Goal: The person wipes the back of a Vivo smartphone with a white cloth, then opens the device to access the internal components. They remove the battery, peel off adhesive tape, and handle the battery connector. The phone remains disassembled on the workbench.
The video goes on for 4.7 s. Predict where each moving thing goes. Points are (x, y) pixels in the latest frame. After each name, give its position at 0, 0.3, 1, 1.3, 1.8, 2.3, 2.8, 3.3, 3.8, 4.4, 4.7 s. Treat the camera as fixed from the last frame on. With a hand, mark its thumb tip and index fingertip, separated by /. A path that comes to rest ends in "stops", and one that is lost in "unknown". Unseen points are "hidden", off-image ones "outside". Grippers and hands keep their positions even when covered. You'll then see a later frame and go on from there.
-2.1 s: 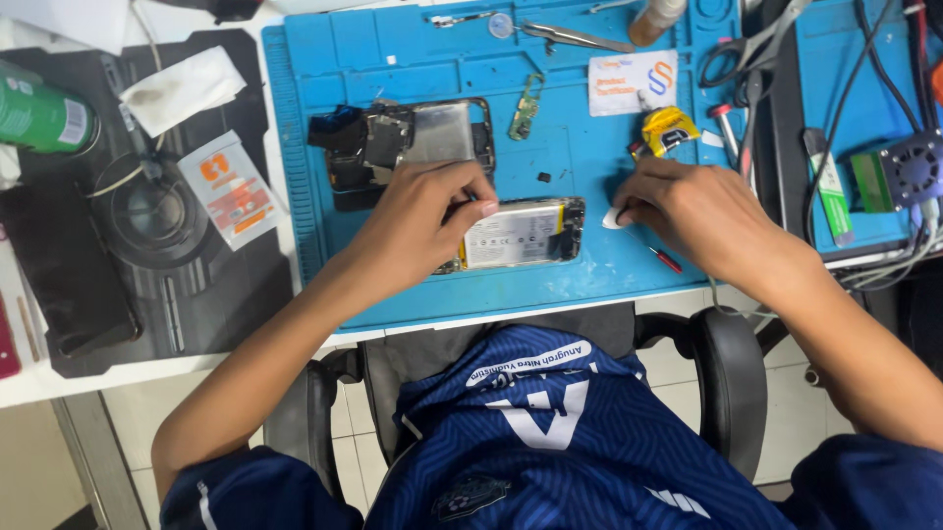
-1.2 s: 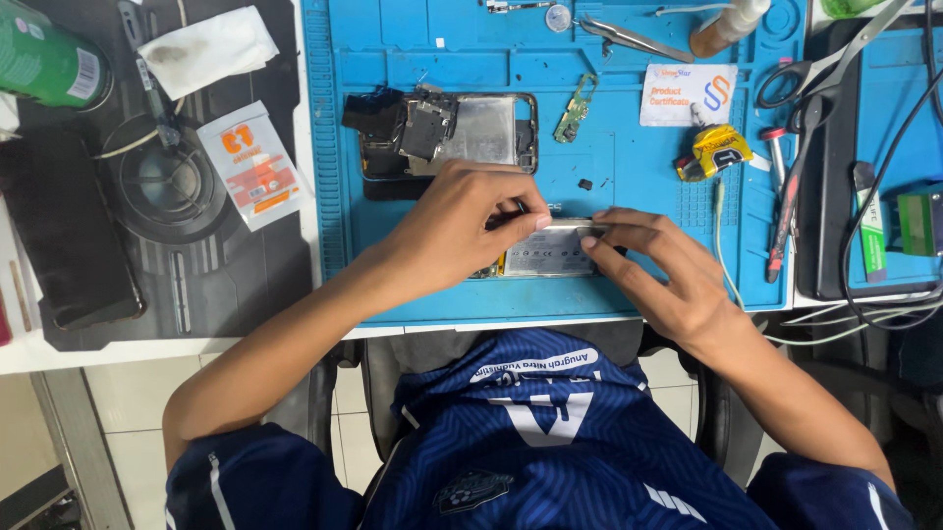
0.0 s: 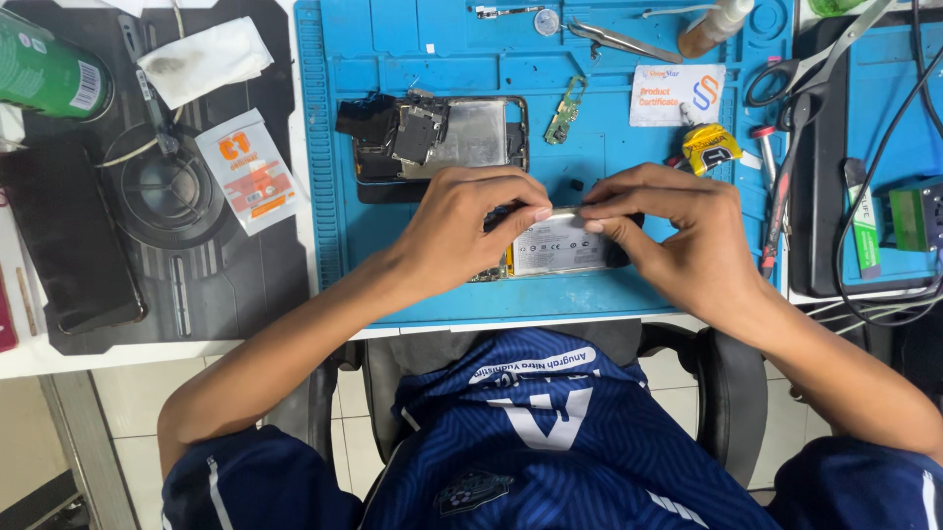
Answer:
left hand: (542, 216)/(539, 206) (552, 209)/(545, 197) (555, 244)/(556, 203) (555, 242)/(556, 202) (557, 244)/(558, 203) (560, 246)/(563, 208) (559, 246)/(562, 209) (554, 217)/(564, 204) (547, 209)/(564, 200) (550, 226)/(562, 176) (544, 265)/(577, 174)
right hand: (598, 224)/(588, 210) (605, 227)/(597, 210) (606, 231)/(610, 222) (609, 227)/(600, 211) (609, 222)/(596, 206) (606, 215)/(602, 203) (607, 214)/(605, 206) (627, 205)/(629, 197) (577, 238)/(572, 227) (584, 234)/(567, 218) (586, 239)/(573, 221)

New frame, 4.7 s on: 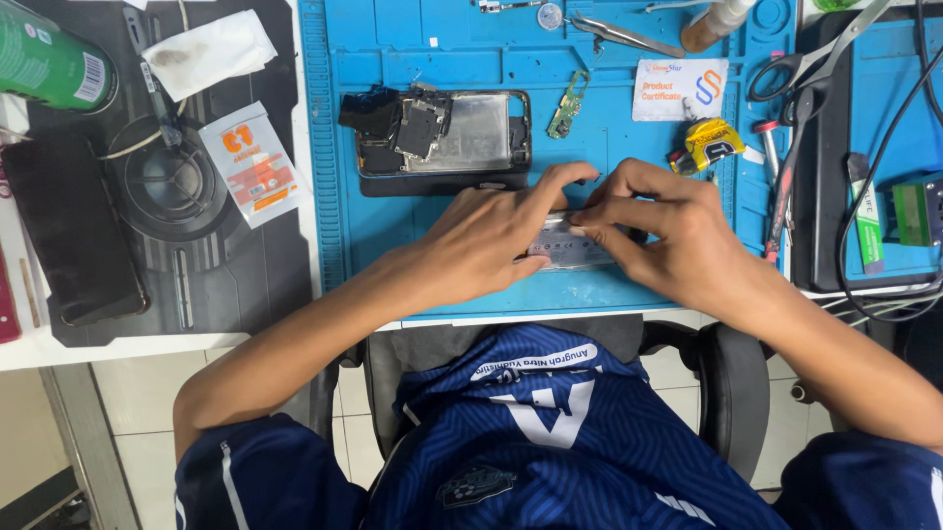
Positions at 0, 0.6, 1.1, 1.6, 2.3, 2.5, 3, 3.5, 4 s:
opened Vivo smartphone: (563, 241) (569, 245) (571, 243) (578, 232) (586, 195) (579, 191) (582, 192) (584, 202) (583, 207)
silver phone battery with yellow tape: (570, 246) (583, 248) (582, 248) (588, 234) (606, 195) (598, 191) (599, 190) (605, 198) (602, 201)
left hand: (548, 263)/(580, 172) (548, 248)/(593, 176) (543, 245)/(587, 182) (542, 253)/(577, 195) (586, 237)/(526, 155) (577, 235)/(505, 158) (576, 225)/(512, 157) (583, 244)/(515, 148) (588, 252)/(532, 157)
right hand: (589, 236)/(576, 218) (592, 233)/(604, 227) (593, 236)/(600, 229) (659, 206)/(662, 210) (604, 228)/(612, 217) (603, 227)/(608, 214) (603, 220)/(605, 207) (607, 235)/(603, 223) (604, 240)/(601, 223)

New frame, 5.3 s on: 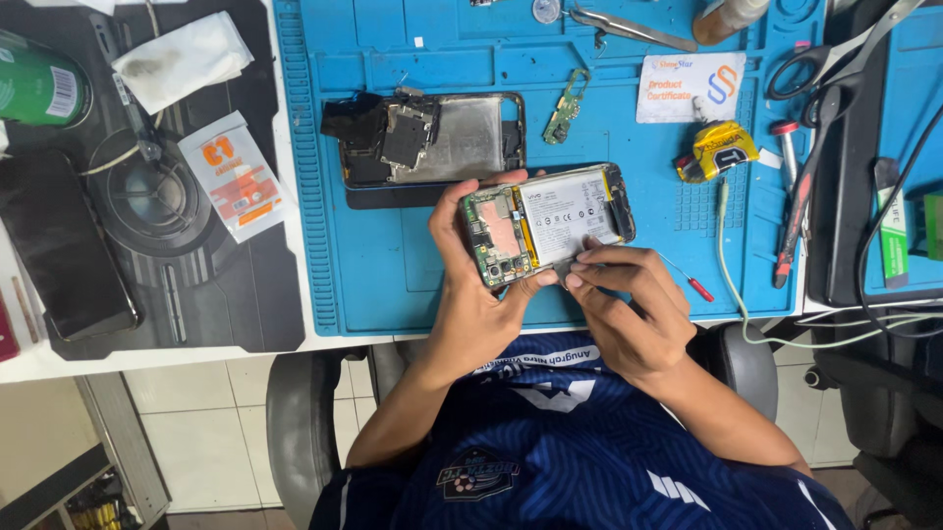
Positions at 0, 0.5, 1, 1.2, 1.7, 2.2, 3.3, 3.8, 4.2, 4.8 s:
opened Vivo smartphone: (547, 224) (544, 225) (533, 224) (531, 223) (532, 221) (526, 217) (524, 215) (524, 209) (526, 209) (550, 217)
small white pry pick: (564, 271) (562, 267) (597, 238) (592, 238) (587, 246) (584, 252) (590, 237) (586, 239) (586, 243) (703, 182)
silver phone battery with yellow tape: (567, 216) (562, 218) (553, 216) (552, 216) (551, 214) (546, 212) (542, 211) (542, 204) (544, 204) (569, 218)
left hand: (558, 274)/(476, 187) (550, 270)/(471, 190) (545, 267)/(464, 181) (543, 266)/(463, 181) (544, 267)/(460, 185) (532, 259)/(453, 178) (528, 256)/(452, 173) (522, 248)/(449, 171) (524, 249)/(452, 175) (522, 255)/(474, 158)
right hand: (562, 282)/(579, 282) (556, 282)/(567, 282) (614, 252)/(613, 243) (605, 246)/(604, 239) (594, 261)/(598, 246) (588, 256)/(597, 252) (610, 253)/(599, 233) (591, 255)/(600, 233) (597, 257)/(591, 245) (711, 180)/(711, 155)

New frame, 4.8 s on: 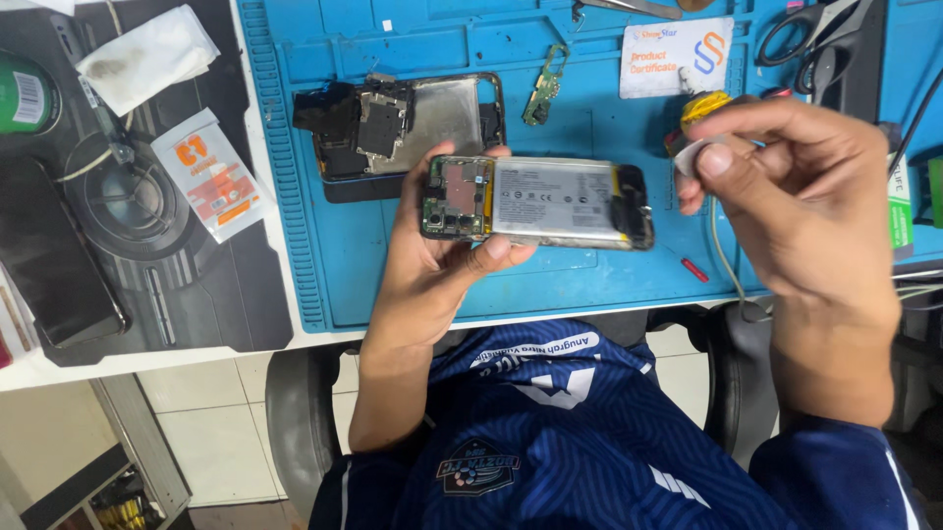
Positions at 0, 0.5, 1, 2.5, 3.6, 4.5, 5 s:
opened Vivo smartphone: (535, 202) (537, 208) (522, 214) (519, 202) (519, 198) (512, 201) (527, 219)
small white pry pick: (691, 158) (620, 224) (567, 249) (546, 244) (547, 238) (587, 213) (600, 211)
silver phone battery with yellow tape: (554, 202) (564, 206) (548, 206) (538, 194) (537, 189) (533, 191) (548, 204)
left hand: (506, 242)/(454, 143) (520, 262)/(448, 137) (533, 277)/(430, 166) (527, 249)/(446, 170) (526, 246)/(442, 173) (528, 249)/(444, 159) (593, 263)/(459, 163)
right hand: (699, 155)/(699, 128) (643, 237)/(649, 218) (586, 264)/(579, 244) (556, 263)/(557, 246) (559, 253)/(555, 241) (606, 229)/(597, 209) (597, 234)/(611, 201)

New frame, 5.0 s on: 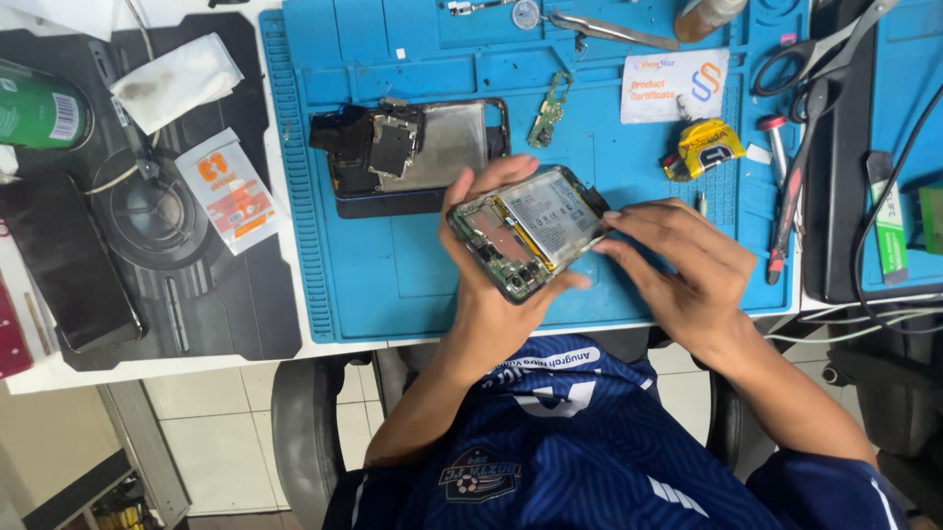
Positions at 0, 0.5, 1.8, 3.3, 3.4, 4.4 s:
opened Vivo smartphone: (530, 231) (510, 244) (492, 290) (490, 295) (490, 294) (497, 289)
small white pry pick: (601, 225) (604, 250) (584, 300) (537, 323) (536, 321) (534, 331)
silver phone battery with yellow tape: (551, 218) (538, 234) (519, 273) (512, 277) (512, 275) (520, 274)
left hand: (594, 274)/(468, 177) (598, 288)/(531, 197) (582, 348)/(546, 260) (543, 337)/(484, 237) (536, 353)/(483, 231) (537, 327)/(496, 229)
right hand: (598, 247)/(611, 216) (617, 264)/(620, 246) (583, 304)/(584, 306) (552, 333)/(551, 319) (549, 342)/(548, 325) (552, 368)/(544, 335)

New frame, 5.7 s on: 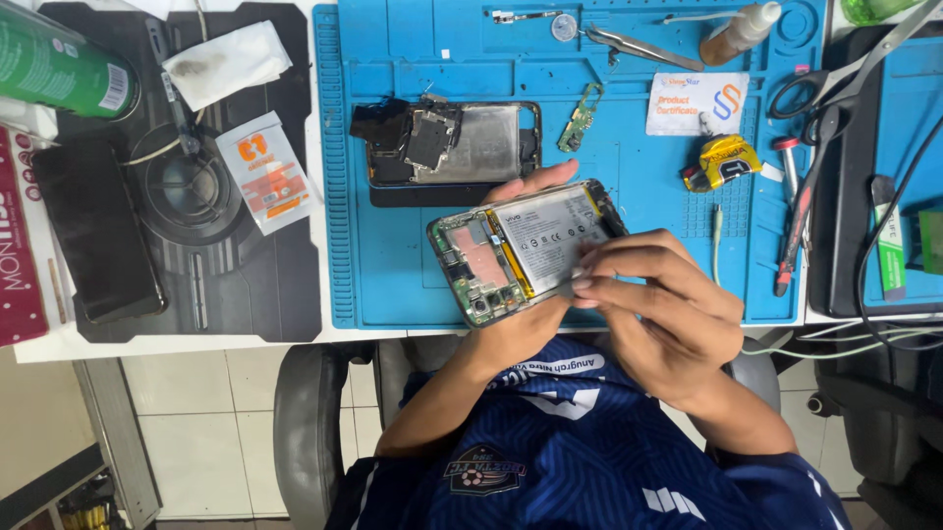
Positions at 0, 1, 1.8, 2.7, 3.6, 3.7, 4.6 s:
opened Vivo smartphone: (529, 250) (528, 253) (522, 249) (560, 253) (536, 228) stops
small white pry pick: (572, 286) (564, 292) (557, 280) (600, 255) hidden hidden hidden
silver phone battery with yellow tape: (551, 240) (552, 242) (549, 234) (591, 265) (554, 229) stops
left hand: (596, 286)/(521, 193) (597, 278)/(532, 200) (591, 280)/(512, 196) (606, 314)/(569, 193) (588, 299)/(559, 200) (587, 299)/(559, 198) (586, 291)/(557, 195)
right hand: (583, 288)/(587, 279) (562, 296)/(570, 292) (549, 294)/(560, 288) (603, 323)/(592, 245) (581, 293)/(573, 237) (583, 295)/(573, 241) (581, 288)/(572, 230)

